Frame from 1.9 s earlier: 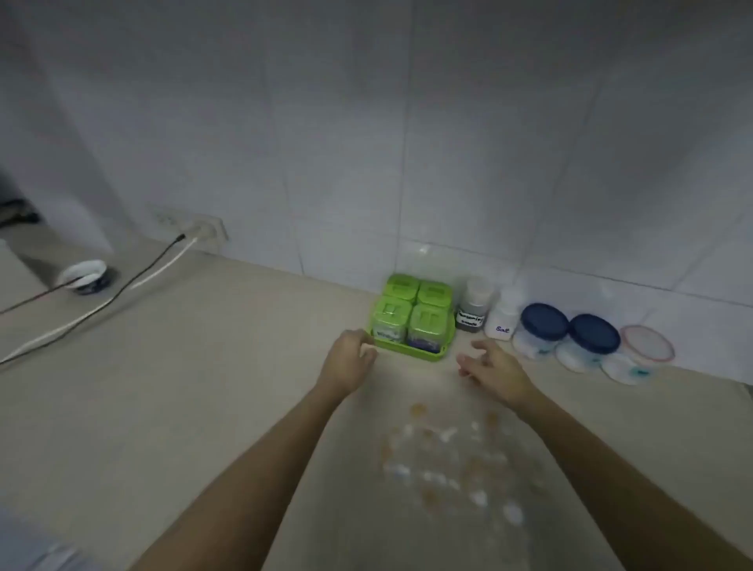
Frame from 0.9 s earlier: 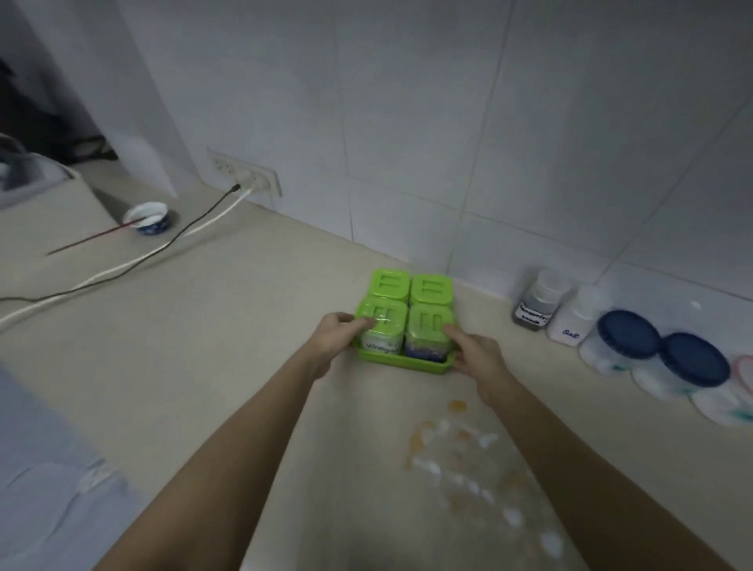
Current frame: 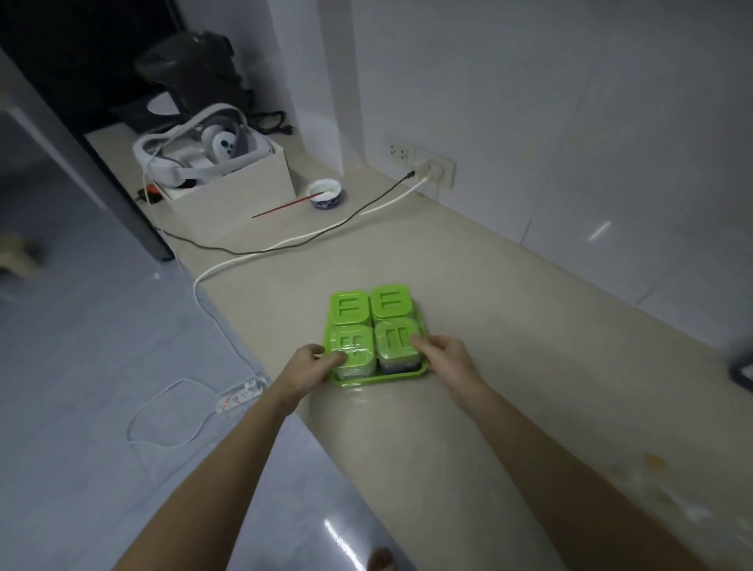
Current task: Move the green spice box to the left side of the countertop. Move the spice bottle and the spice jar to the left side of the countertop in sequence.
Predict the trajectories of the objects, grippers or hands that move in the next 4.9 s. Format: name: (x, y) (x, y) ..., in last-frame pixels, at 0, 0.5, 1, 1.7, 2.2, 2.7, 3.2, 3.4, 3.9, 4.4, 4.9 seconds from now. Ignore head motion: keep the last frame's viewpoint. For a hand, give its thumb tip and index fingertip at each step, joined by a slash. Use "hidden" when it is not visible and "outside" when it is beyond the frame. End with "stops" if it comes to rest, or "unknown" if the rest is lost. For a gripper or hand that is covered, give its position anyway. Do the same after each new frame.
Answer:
spice bottle with black label: (744, 372) (744, 372) outside (574, 346) (439, 300) (438, 292) (426, 281) stops
white salt bottle: outside outside outside (661, 362) (485, 300) (469, 291) (463, 284) stops
spice jar with blue lid: outside outside outside outside outside outside outside outside outside outside (601, 375)
spice jar with blue lid: outside outside outside outside outside outside outside outside outside outside (705, 397)
left hand: (348, 352)/(338, 361) (601, 331)/(593, 316) outside (623, 349)/(622, 310) (452, 292)/(447, 266) (443, 281)/(440, 261) (551, 288)/(552, 269) (700, 366)/(704, 339) outside outside (654, 412)/(642, 353)
right hand: (409, 339)/(410, 346) (729, 401)/(731, 386) outside (703, 371)/(729, 343) (491, 299)/(506, 274) (466, 283)/(477, 258) (628, 341)/(644, 304) outside outside outside (732, 426)/(747, 370)

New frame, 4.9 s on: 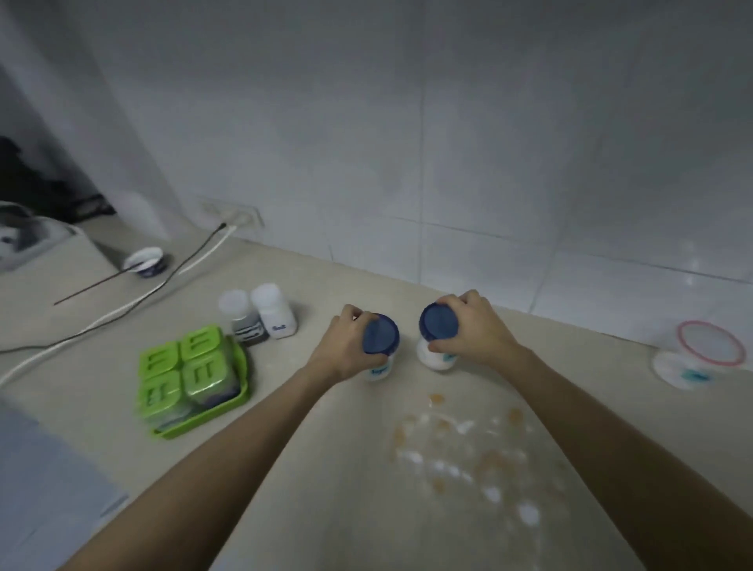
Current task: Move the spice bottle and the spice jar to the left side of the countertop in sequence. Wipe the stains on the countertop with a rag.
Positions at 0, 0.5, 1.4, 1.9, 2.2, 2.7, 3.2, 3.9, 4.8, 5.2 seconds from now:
spice jar with blue lid: (379, 345) (272, 344) (257, 341) stops
spice jar with blue lid: (439, 334) (308, 331) (303, 328) stops
clear spice jar with red-rimmed lid: (699, 354) (699, 354) (699, 354) (699, 354) (675, 354) (651, 362) (436, 368) (293, 367) (278, 371) (278, 371)
left hand: (386, 358)/(376, 317) (267, 354)/(254, 325) (328, 375)/(331, 354) (581, 425)/(568, 393) (612, 413)/(602, 382) (598, 403)/(576, 382) (387, 419)/(373, 390) (262, 458)/(260, 443) outside outside
right hand: (428, 348)/(436, 306) (286, 340)/(298, 306) (364, 355)/(383, 337) (664, 413)/(692, 388) (667, 368)/(714, 333) (648, 366)/(685, 334) (421, 396)/(443, 348) (255, 400)/(285, 353) outside outside

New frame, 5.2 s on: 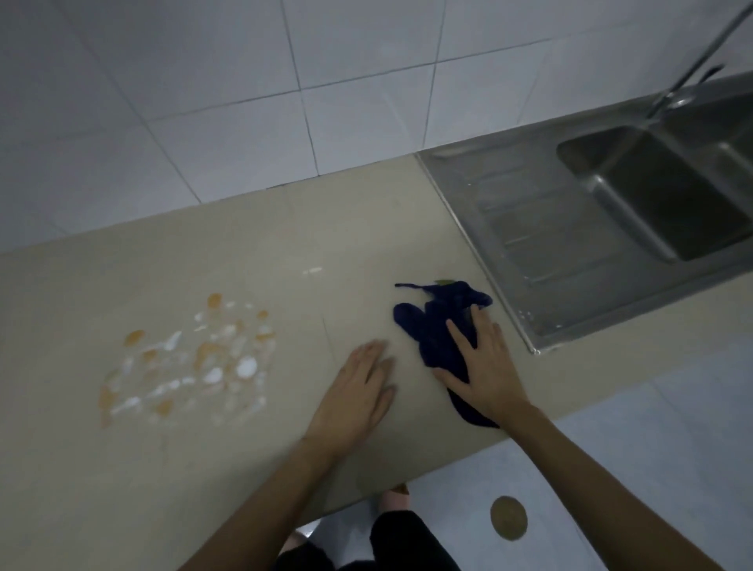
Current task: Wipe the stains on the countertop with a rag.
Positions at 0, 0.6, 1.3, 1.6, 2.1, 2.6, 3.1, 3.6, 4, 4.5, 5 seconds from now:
dark blue rag: (447, 336) (389, 344) (308, 364) (175, 394) (204, 381) (240, 338) (196, 340) (107, 370) (233, 317) (213, 333) (123, 373)
left hand: (392, 386)/(387, 363) (333, 409)/(322, 376) (146, 471)/(138, 426) (64, 465)/(43, 425) (75, 456)/(47, 422) (73, 460)/(39, 430) (70, 459)/(42, 428) (67, 456)/(27, 427) (75, 461)/(43, 431) (73, 460)/(44, 430) (66, 462)/(35, 430)
right hand: (436, 363)/(450, 316) (376, 373)/(377, 342) (271, 401)/(280, 367) (141, 443)/(138, 406) (160, 429)/(167, 390) (210, 366)/(219, 335) (168, 369)/(168, 340) (80, 402)/(75, 371) (195, 345)/(210, 316) (184, 357)/(187, 330) (94, 410)/(94, 380)

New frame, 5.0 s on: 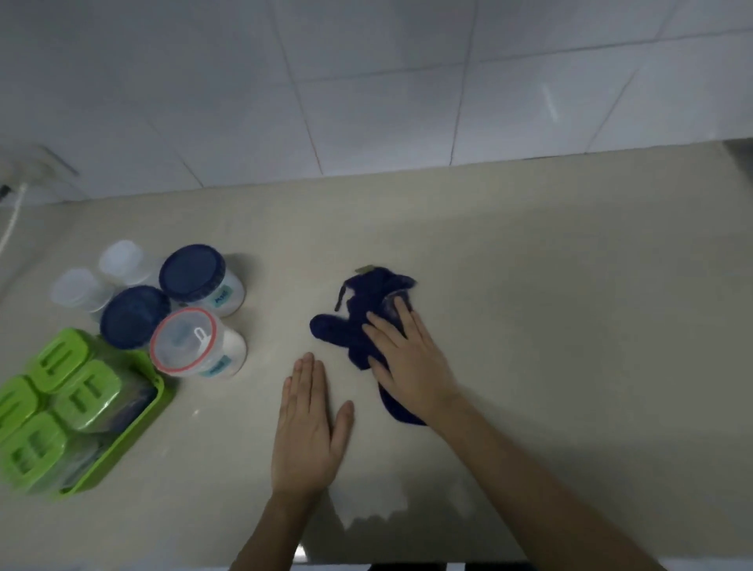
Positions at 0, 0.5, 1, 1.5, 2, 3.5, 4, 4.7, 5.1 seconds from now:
dark blue rag: (371, 323) (565, 301) (569, 267) (443, 294) (348, 308) (465, 327) (332, 296) (340, 273) (519, 246)
left hand: (347, 400)/(317, 358) (431, 365)/(410, 330) (430, 364)/(409, 325) (361, 375)/(335, 340) (351, 371)/(315, 335) (357, 377)/(327, 344) stops
right hand: (370, 355)/(365, 324) (537, 326)/(543, 301) (559, 294)/(566, 267) (456, 322)/(451, 295) (372, 344)/(362, 317) (486, 365)/(481, 336) (353, 339)/(342, 314) (358, 301)/(351, 282) (526, 271)/(519, 246)

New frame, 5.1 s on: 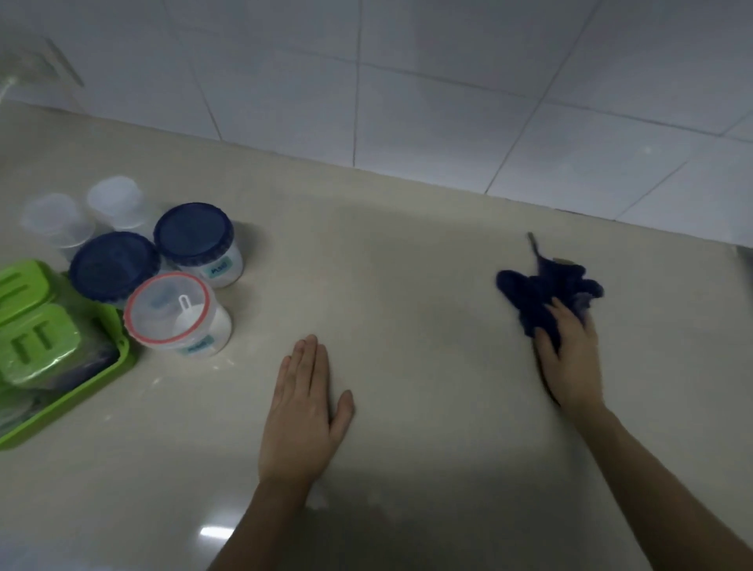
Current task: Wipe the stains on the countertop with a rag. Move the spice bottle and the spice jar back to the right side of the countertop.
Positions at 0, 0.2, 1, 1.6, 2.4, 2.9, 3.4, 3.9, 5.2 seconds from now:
clear spice jar with red-rimmed lid: (178, 314) (178, 314) (178, 314) (178, 314) (178, 314) (178, 314) (178, 314) (178, 314) (514, 279)
dark blue rag: (547, 301) (513, 302) (444, 327) (509, 411) (625, 405) (618, 465) (750, 508) (720, 474) (720, 474)
left hand: (346, 393)/(320, 348) (346, 394)/(319, 349) (348, 393)/(319, 348) (479, 445)/(447, 390) (529, 489)/(480, 430) (587, 510)/(553, 444) (621, 524)/(591, 465) (356, 411)/(334, 369) (449, 348)/(437, 322)
right hand: (540, 325)/(540, 298) (486, 321)/(499, 304) (419, 365)/(432, 332) (523, 469)/(523, 426) (628, 449)/(632, 417) (662, 540)/(649, 494) (739, 558)/(749, 509) (418, 438)/(412, 397) (505, 298)/(555, 259)

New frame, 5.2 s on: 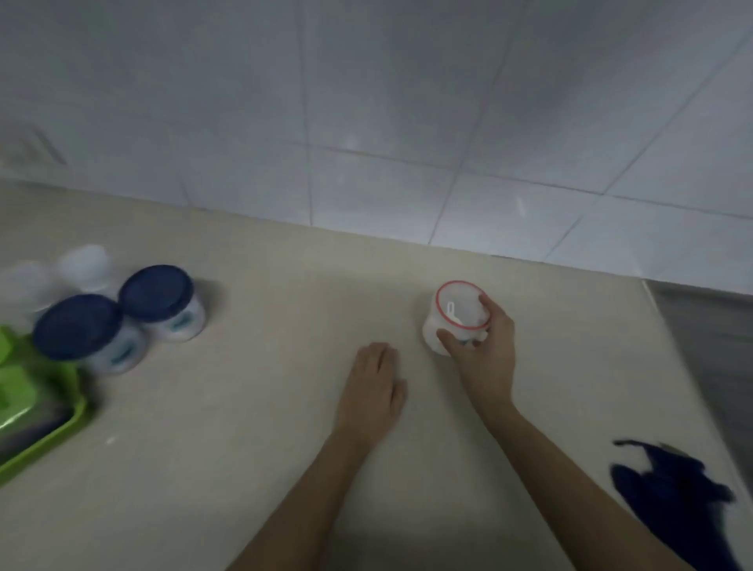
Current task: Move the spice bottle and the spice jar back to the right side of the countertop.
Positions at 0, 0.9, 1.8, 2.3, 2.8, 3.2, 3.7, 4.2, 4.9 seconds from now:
spice bottle with black label: (29, 290) (29, 290) (29, 290) (29, 290) (29, 290) (29, 290) (29, 290) (29, 290) (54, 295)
white salt bottle: (89, 270) (89, 270) (89, 270) (89, 270) (89, 270) (89, 270) (89, 270) (89, 270) (104, 280)
spice jar with blue lid: (89, 334) hidden (65, 323) (84, 331) (378, 296) (473, 249) (494, 226) (474, 240) hidden
spice jar with blue lid: (162, 301) (162, 301) (162, 301) (187, 301) (443, 282) (511, 248) (521, 238) (525, 247) hidden
clear spice jar with red-rimmed lid: (456, 317) (548, 260) hidden hidden (552, 260) (552, 260) (552, 260) (552, 260) hidden
left hand: (400, 382)/(390, 359) (464, 359)/(442, 334) (127, 342)/(102, 308) (126, 341)/(70, 326) (399, 325)/(373, 281) (474, 276)/(447, 239) (495, 257)/(458, 217) (326, 301)/(316, 272) (49, 283)/(32, 240)
right hand: (443, 334)/(482, 297) (547, 270)/(580, 242) (198, 318)/(198, 271) (177, 323)/(175, 287) (436, 300)/(444, 267) (496, 261)/(516, 234) (500, 249)/(520, 236) (408, 297)/(413, 285) (77, 271)/(65, 232)

